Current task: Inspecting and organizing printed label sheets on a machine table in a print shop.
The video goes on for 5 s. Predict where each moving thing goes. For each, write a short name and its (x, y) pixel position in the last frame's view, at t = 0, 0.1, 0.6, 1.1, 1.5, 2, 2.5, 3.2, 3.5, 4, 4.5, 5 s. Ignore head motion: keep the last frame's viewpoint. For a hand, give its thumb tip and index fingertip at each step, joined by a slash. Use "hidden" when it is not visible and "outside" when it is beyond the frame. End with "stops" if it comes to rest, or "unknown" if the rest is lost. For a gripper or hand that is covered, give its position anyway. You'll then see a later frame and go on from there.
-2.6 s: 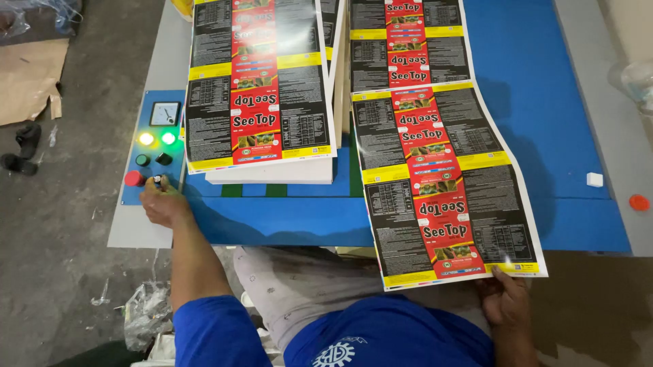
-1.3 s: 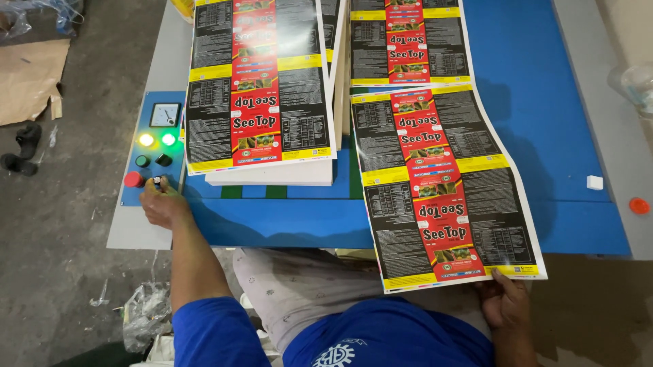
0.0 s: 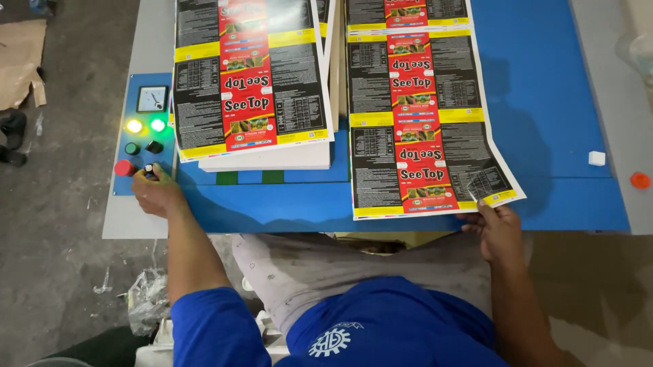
printed SeeTop label sheet: (415, 120) (412, 114) (396, 99) (381, 91) (364, 87) outside stops
printed SeeTop label sheet: (244, 45) (244, 45) (244, 45) (244, 45) (244, 45) (244, 45) (244, 45) (273, 95) (310, 103) (384, 117) (416, 148) (413, 135)
small black control knob: (149, 170) (149, 171) (149, 172) (147, 175) (147, 176) (145, 175) (144, 184) stops
left hand: (157, 168)/(147, 175) (157, 168)/(146, 175) (157, 168)/(147, 177) (157, 172)/(146, 181) (154, 172)/(148, 179) (154, 171)/(141, 178) (268, 155)/(241, 128) (310, 190)/(310, 171) (353, 212)/(349, 186) (291, 159)/(275, 135) (281, 151)/(262, 129) (285, 151)/(268, 130)
right hand: (482, 202)/(475, 201) (480, 198)/(473, 196) (473, 179)/(465, 180) (466, 161)/(459, 163) (480, 175)/(472, 179) (480, 187)/(476, 181) (478, 191)/(474, 183) (419, 196)/(415, 184) (397, 192)/(391, 185) (471, 215)/(471, 208) (490, 239)/(490, 232) (479, 223)/(475, 220)

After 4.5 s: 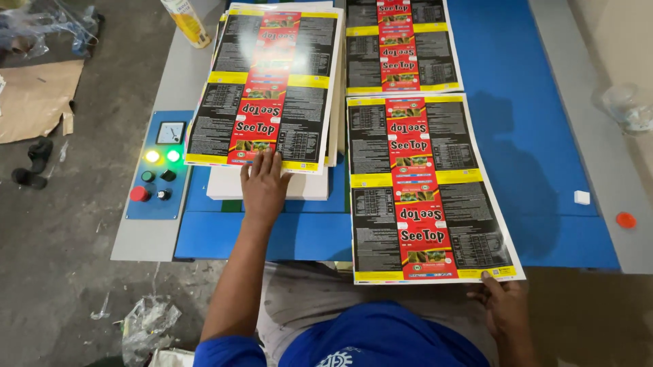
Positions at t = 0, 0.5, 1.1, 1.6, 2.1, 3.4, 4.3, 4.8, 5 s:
printed SeeTop label sheet: (415, 179) (413, 166) (406, 129) (407, 53) stops
printed SeeTop label sheet: (267, 80) (267, 80) (271, 83) (276, 101) (302, 131) (419, 176) (413, 174) (408, 141) (407, 129)
printed SeeTop label sheet: hidden hidden hidden (219, 77) (219, 77) (219, 77) (275, 81) stops
left hand: (290, 174)/(275, 153) (294, 174)/(281, 153) (283, 170)/(278, 157) (315, 192)/(315, 178) (361, 232)/(359, 220) (274, 167)/(269, 149) (282, 169)/(281, 157) stops
right hand: (485, 273)/(484, 266) (473, 256)/(471, 253) (469, 207)/(463, 203) (429, 232)/(425, 221) (391, 220)/(385, 213) (494, 276)/(491, 269) (483, 270)/(481, 263) (469, 216)/(467, 212) (466, 198)/(464, 195)

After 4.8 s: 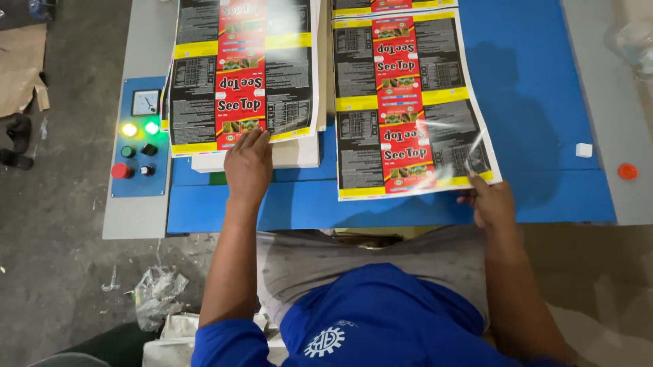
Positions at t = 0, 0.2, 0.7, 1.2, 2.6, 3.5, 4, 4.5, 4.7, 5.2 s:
printed SeeTop label sheet: (399, 100) (398, 85) outside outside outside outside outside outside hidden hidden
printed SeeTop label sheet: (241, 46) (239, 45) (244, 77) (244, 163) (396, 147) (393, 115) (392, 73) outside stops
printed SeeTop label sheet: hidden hidden (242, 42) (242, 42) (242, 42) (242, 42) (243, 51) (269, 78) (298, 96) (371, 107)
small black control knob: (146, 170) (146, 170) (146, 170) (146, 170) (146, 185) (143, 177) stops
left hand: (268, 144)/(266, 132) (267, 145)/(265, 132) (306, 171)/(303, 157) (275, 186)/(267, 182) (152, 181)/(145, 187) (283, 150)/(256, 118) (264, 149)/(259, 132) (313, 170)/(310, 158) (353, 190)/(348, 179) (283, 144)/(264, 119)
right hand: (471, 173)/(469, 170) (467, 155)/(465, 151) (433, 187)/(432, 175) (417, 203)/(416, 200) (499, 235)/(495, 230) (475, 207)/(471, 202) (460, 145)/(454, 147) (410, 172)/(407, 161) (380, 182)/(373, 174) (452, 198)/(451, 191)

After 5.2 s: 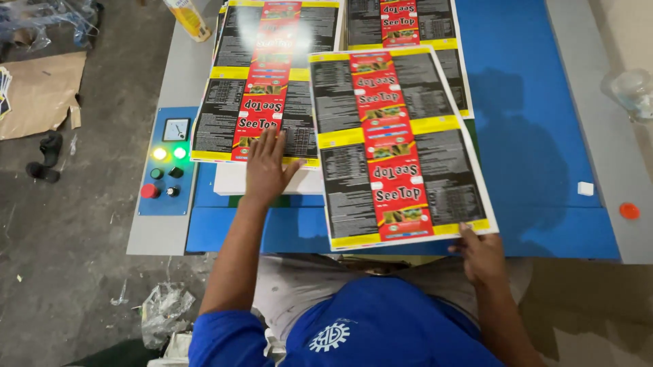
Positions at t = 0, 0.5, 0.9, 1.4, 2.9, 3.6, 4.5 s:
printed SeeTop label sheet: (387, 133) (414, 164) (415, 161) (411, 118) (397, 36) stops
printed SeeTop label sheet: (268, 74) (268, 74) (278, 74) (285, 94) (396, 141) (417, 155) (401, 21)
left hand: (301, 162)/(285, 138) (282, 161)/(275, 145) (288, 152)/(286, 146) (300, 167)/(297, 162) (294, 170)/(284, 144) (291, 164)/(288, 160) (286, 166)/(286, 156)
right hand: (461, 226)/(460, 219) (483, 255)/(483, 247) (478, 252)/(477, 245) (465, 193)/(463, 190) (480, 233)/(479, 228) (484, 259)/(482, 254) (461, 213)/(462, 202)

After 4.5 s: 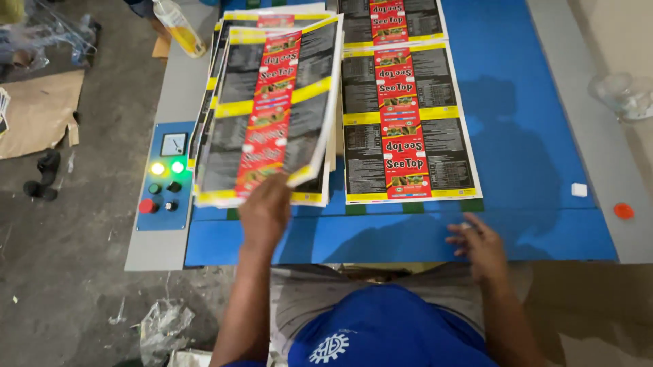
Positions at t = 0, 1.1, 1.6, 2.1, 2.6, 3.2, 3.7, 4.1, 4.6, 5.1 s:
printed SeeTop label sheet: (271, 100) (418, 167) (422, 181) (409, 165) (410, 138) (383, 94) stops
printed SeeTop label sheet: hidden (259, 109) (268, 106) (273, 105) (281, 115) (295, 144) (358, 155) (408, 169) (417, 179) (412, 164)
printed SeeTop label sheet: hidden hidden hidden hidden hidden (262, 111) (262, 111) (262, 111) (283, 112) (294, 109)
left hand: (288, 189)/(287, 180) (287, 199)/(287, 182) (294, 187)/(294, 180) (276, 178)/(275, 171) (273, 178)/(272, 172) (370, 222)/(367, 208) (311, 228)/(295, 199) (277, 208)/(275, 190) (279, 181)/(278, 176) (275, 179)/(274, 171)
right hand: (464, 225)/(463, 213) (512, 251)/(510, 241) (503, 267)/(500, 262) (479, 252)/(476, 250) (467, 203)/(462, 201) (401, 221)/(393, 213) (463, 229)/(460, 225) (508, 254)/(505, 245) (500, 270)/(497, 264) (481, 247)/(478, 243)

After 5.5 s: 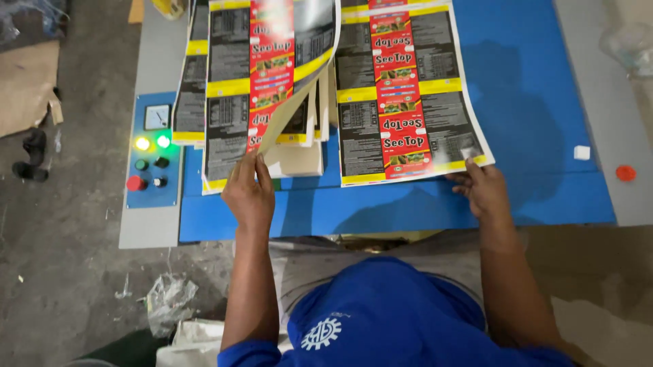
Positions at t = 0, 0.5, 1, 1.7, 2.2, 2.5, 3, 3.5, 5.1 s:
printed SeeTop label sheet: (398, 91) outside outside outside outside outside outside hidden hidden
printed SeeTop label sheet: (271, 81) (288, 98) (337, 117) (422, 142) (424, 143) (415, 136) (397, 77) (394, 39) (394, 39)
printed SeeTop label sheet: (197, 49) (197, 49) (197, 49) (197, 49) (240, 48) (250, 54) (257, 46) (275, 26) (417, 136)
left hand: (257, 157)/(254, 150) (341, 183)/(338, 177) (310, 172)/(307, 162) (272, 151)/(266, 134) (250, 129)/(245, 129) (240, 125)/(238, 121) (246, 140)/(244, 136) (310, 163)/(307, 154) (472, 299)/(467, 262)
right hand: (470, 163)/(465, 160) (398, 188)/(391, 176) (422, 188)/(417, 184) (500, 228)/(499, 221) (495, 229)/(493, 223) (484, 224)/(483, 216) (447, 149)/(444, 146) (414, 180)/(408, 170) (493, 226)/(491, 218)

